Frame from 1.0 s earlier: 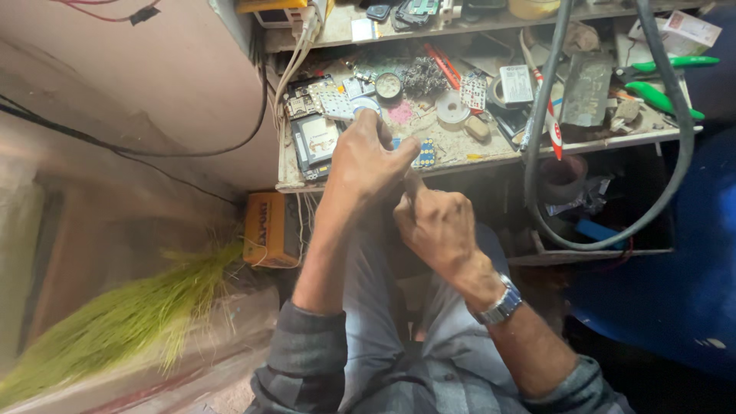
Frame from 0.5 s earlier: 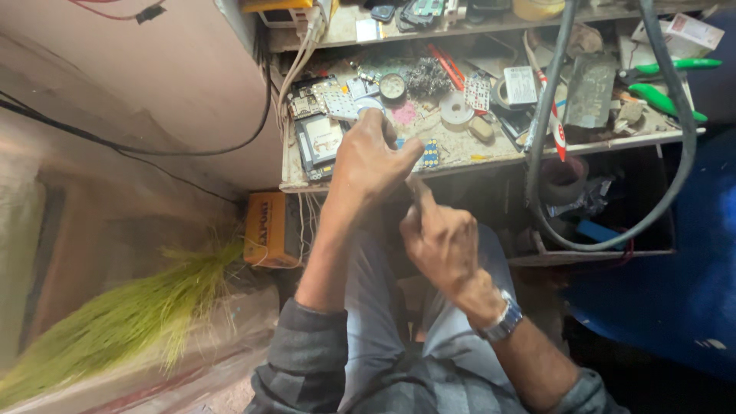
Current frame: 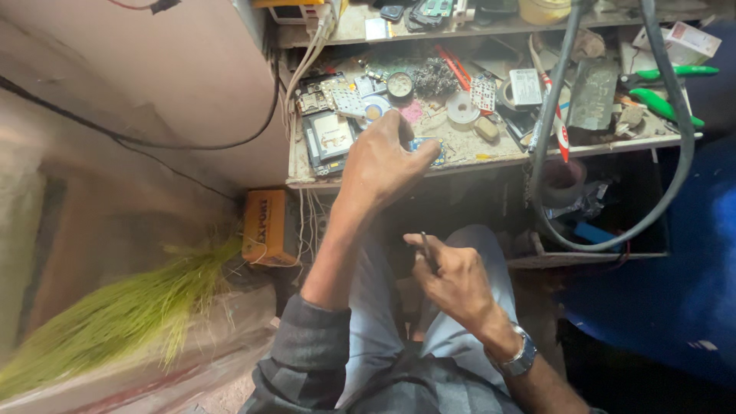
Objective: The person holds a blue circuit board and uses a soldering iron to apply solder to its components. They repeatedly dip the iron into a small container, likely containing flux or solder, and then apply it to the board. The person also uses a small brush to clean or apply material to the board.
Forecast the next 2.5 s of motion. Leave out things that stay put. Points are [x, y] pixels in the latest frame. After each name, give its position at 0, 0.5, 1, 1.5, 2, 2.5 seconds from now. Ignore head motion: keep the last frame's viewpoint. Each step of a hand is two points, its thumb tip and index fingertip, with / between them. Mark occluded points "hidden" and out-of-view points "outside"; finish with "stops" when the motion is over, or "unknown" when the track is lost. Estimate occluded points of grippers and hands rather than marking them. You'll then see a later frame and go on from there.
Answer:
metal tweezers: [429, 253] [443, 251] [457, 248] [470, 254] [475, 252] [487, 243]
left hand: [431, 144]/[402, 142] [439, 146]/[408, 133] [444, 145]/[411, 145] [385, 119]/[373, 127] [354, 131]/[333, 118] [361, 109]/[348, 110]
right hand: [420, 257]/[410, 234] [432, 256]/[423, 234] [443, 251]/[431, 235] [453, 248]/[442, 236] [454, 240]/[444, 234] [466, 232]/[455, 224]

